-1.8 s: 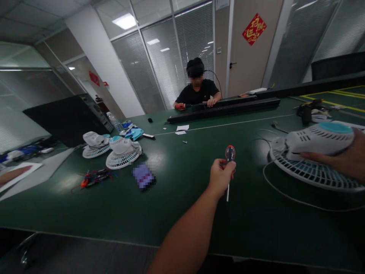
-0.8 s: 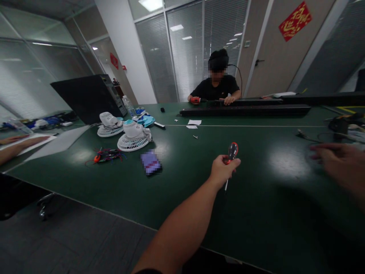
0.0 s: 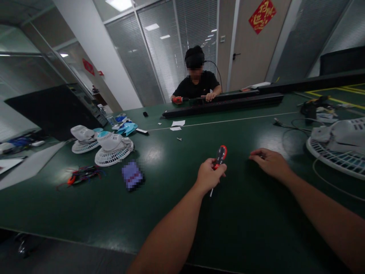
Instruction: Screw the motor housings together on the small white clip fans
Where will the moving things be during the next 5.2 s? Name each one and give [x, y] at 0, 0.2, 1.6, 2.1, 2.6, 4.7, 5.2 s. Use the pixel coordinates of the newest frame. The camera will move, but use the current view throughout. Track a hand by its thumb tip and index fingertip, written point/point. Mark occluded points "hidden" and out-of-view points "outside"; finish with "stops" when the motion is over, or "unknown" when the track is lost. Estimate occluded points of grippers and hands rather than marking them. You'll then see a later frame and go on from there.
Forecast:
red and black screwdriver: [220, 161] [218, 162] [223, 163] [220, 163] [216, 159] [208, 156] [209, 155]
teal oval cap: hidden hidden hidden hidden [239, 162] [223, 201] [223, 201]
left hand: [225, 165]/[222, 163] [223, 164]/[217, 156] [230, 169]/[221, 159] [228, 169]/[222, 161] [221, 164]/[217, 157] [212, 157]/[214, 159] [214, 158]/[215, 158]

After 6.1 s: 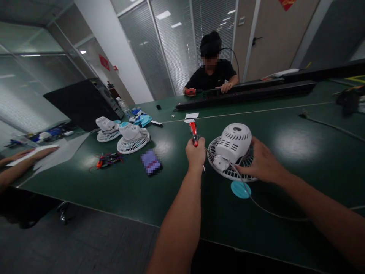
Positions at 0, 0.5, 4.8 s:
red and black screwdriver: [195, 138] [189, 130] [242, 85]
left hand: [202, 137]/[201, 138] [193, 132]/[196, 139] [250, 156]/[249, 138]
right hand: [233, 166]/[243, 137] [237, 172]/[239, 142] [243, 88]/[246, 48]

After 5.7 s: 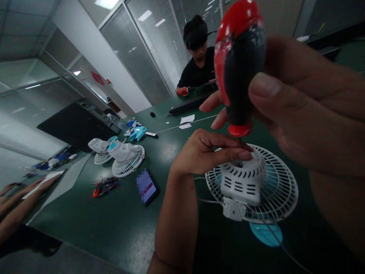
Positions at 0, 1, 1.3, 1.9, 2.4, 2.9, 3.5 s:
red and black screwdriver: [240, 84] [231, 88] [232, 89] [248, 87] [238, 92] [231, 91] [240, 93]
left hand: [255, 161]/[251, 159] [251, 155]/[253, 158] [248, 153]/[256, 155] [259, 152]/[241, 148] [254, 149]/[247, 148] [256, 153]/[241, 145] [258, 154]/[243, 151]
right hand: [246, 85]/[208, 59] [240, 83]/[207, 65] [235, 98]/[206, 71] [217, 123]/[227, 77] [235, 100]/[207, 86] [225, 124]/[228, 64] [225, 113]/[208, 92]

